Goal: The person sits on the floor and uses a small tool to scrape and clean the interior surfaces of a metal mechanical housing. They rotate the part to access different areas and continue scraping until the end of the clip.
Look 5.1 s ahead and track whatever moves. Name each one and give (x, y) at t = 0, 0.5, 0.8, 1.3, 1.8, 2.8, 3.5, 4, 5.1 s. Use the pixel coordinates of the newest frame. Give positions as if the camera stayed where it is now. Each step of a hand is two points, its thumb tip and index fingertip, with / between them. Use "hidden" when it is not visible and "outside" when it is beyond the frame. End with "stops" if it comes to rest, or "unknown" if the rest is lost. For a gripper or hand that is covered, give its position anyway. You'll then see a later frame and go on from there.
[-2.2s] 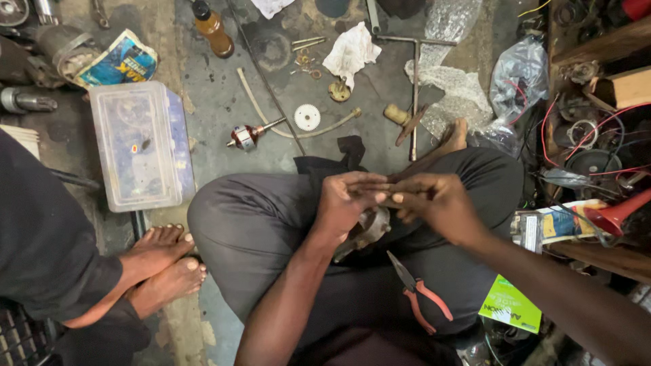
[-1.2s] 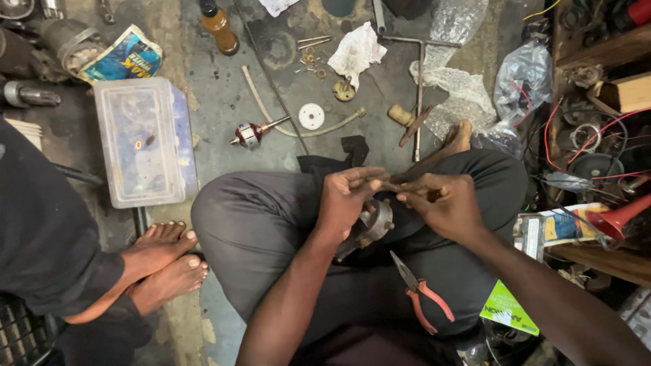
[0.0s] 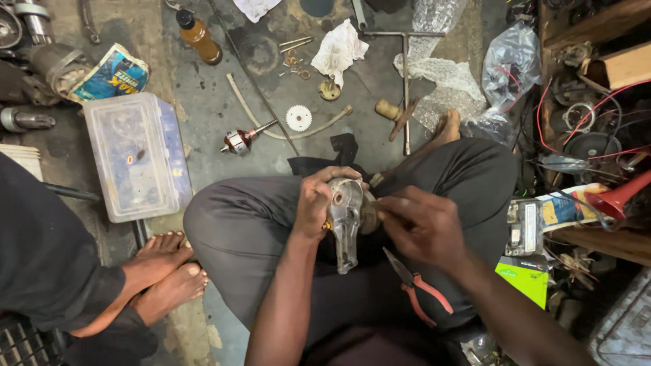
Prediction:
grey metal motor housing: (346, 216) (343, 217) (343, 219) (343, 220) (348, 221) (356, 224) (360, 222) (373, 210) (367, 210)
left hand: (327, 191)/(339, 200) (318, 183)/(355, 174) (317, 180)/(357, 175) (327, 173)/(360, 176) (340, 180)/(367, 180) (338, 177)/(369, 181) (354, 177)/(374, 182) (383, 208)/(356, 155) (377, 203)/(353, 156)
right hand: (382, 212)/(380, 201) (352, 207)/(346, 196) (349, 209)/(342, 198) (352, 215)/(349, 209) (363, 217)/(365, 210) (375, 224)/(363, 208) (367, 211)/(377, 205) (383, 195)/(388, 209) (388, 214)/(400, 215)

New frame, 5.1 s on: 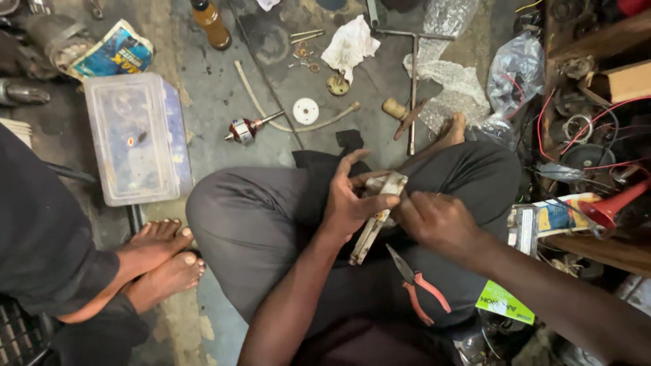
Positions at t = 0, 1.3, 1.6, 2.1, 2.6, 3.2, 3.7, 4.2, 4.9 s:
left hand: (393, 201)/(368, 152) (386, 190)/(371, 156) (386, 192)/(370, 154) (378, 185)/(368, 155) (384, 187)/(369, 154) (388, 189)/(370, 154) (392, 191)/(370, 153) (398, 195)/(381, 157) (397, 188)/(360, 147)
right hand: (401, 213)/(413, 214) (393, 214)/(398, 193) (399, 199)/(400, 201) (411, 208)/(395, 192) (395, 198)/(399, 192) (404, 201)/(407, 195) (403, 205)/(413, 203) (408, 205)/(410, 198) (389, 203)/(390, 198)

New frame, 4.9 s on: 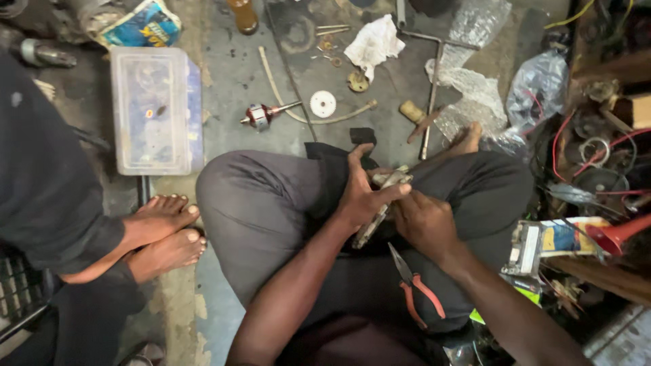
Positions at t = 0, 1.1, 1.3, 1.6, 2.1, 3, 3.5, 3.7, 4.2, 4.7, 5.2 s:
grey metal motor housing: (382, 199) (386, 192) (385, 193) (386, 192) (395, 188) (389, 181) (395, 184) (393, 184) (393, 184) (395, 183) (392, 177)
left hand: (404, 189)/(370, 146) (403, 195)/(370, 147) (403, 196)/(368, 147) (402, 195)/(370, 149) (399, 198)/(399, 166) (390, 189)/(394, 164) (395, 192)/(401, 167) (393, 191)/(401, 165) (395, 193)/(402, 167) (393, 190)/(399, 164) (388, 185)/(392, 160)
right hand: (395, 204)/(396, 199) (400, 201)/(406, 201) (401, 203)/(407, 203) (403, 203)/(407, 203) (397, 198)/(406, 192) (392, 189)/(399, 186) (395, 192)/(405, 194) (397, 196)/(406, 197) (399, 191)/(406, 193) (402, 191)/(407, 199) (395, 187)/(399, 185)

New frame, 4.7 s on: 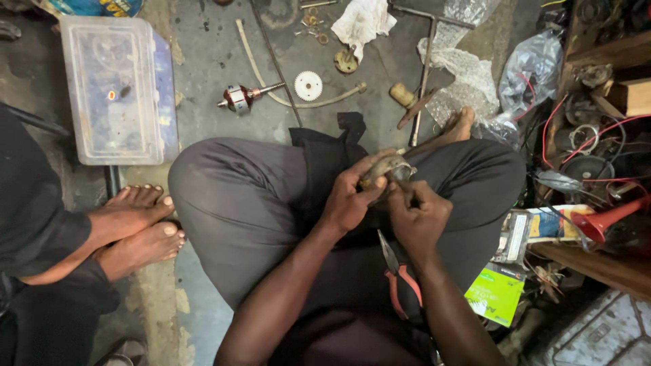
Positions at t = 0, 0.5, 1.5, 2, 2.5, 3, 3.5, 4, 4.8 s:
small thin brown scraping tool: (394, 179) hidden hidden (397, 180) (408, 189) (395, 177) (404, 188) hidden hidden
left hand: (387, 181)/(393, 152) (382, 175)/(386, 148) (393, 194)/(394, 162) (389, 184)/(390, 153) (394, 191)/(399, 160) (386, 181)/(387, 149) (394, 191)/(397, 159) (392, 195)/(400, 162) (391, 183)/(394, 160)
right hand: (396, 181)/(402, 190) (390, 177)/(394, 176) (400, 188)/(397, 196) (401, 181)/(400, 195) (406, 177)/(404, 189) (399, 185)/(396, 192) (402, 182)/(405, 195) (404, 183)/(403, 198) (401, 186)/(396, 205)

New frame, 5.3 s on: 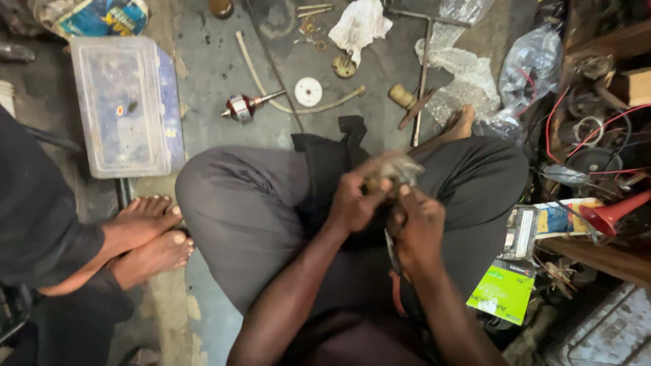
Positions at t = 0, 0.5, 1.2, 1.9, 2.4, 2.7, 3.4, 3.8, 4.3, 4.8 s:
left hand: (393, 182)/(397, 153) (390, 178)/(396, 153) (384, 170)/(391, 158) (396, 179)/(403, 165) (388, 171)/(392, 149) (399, 178)/(404, 158) (390, 171)/(391, 157) (394, 176)/(393, 156) (393, 178)/(394, 157) (388, 172)/(387, 154)
right hand: (406, 189)/(399, 200) (407, 186)/(397, 197) (406, 187)/(397, 198) (409, 186)/(399, 200) (408, 183)/(404, 204) (409, 180)/(404, 200) (405, 181)/(399, 195) (403, 182)/(405, 184) stops

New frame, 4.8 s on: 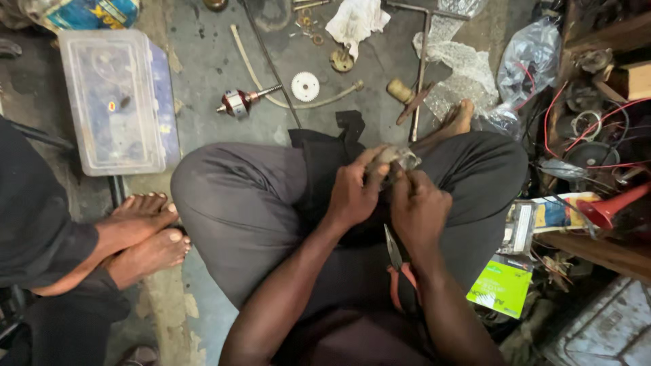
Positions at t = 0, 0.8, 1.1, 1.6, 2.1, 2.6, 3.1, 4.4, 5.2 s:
grey metal motor housing: (395, 162) (397, 165) (396, 163) (395, 162) (396, 164) (372, 160) (431, 186) (388, 177) (362, 190)
small thin brown scraping tool: hidden hidden hidden hidden (394, 171) (424, 178) (523, 157) (457, 149) (403, 180)
left hand: (387, 167)/(386, 149) (389, 165)/(388, 147) (386, 164)/(388, 147) (383, 164)/(385, 149) (385, 163)/(383, 148) (356, 140)/(362, 129) (405, 163)/(421, 126) (396, 185)/(379, 120) (345, 170)/(381, 124)
right hand: (402, 176)/(405, 184) (399, 170)/(400, 167) (398, 178)/(401, 178) (397, 174)/(400, 180) (394, 180)/(396, 186) (433, 190)/(424, 198) (514, 179)/(489, 178) (459, 175)/(462, 154) (412, 187)/(407, 158)

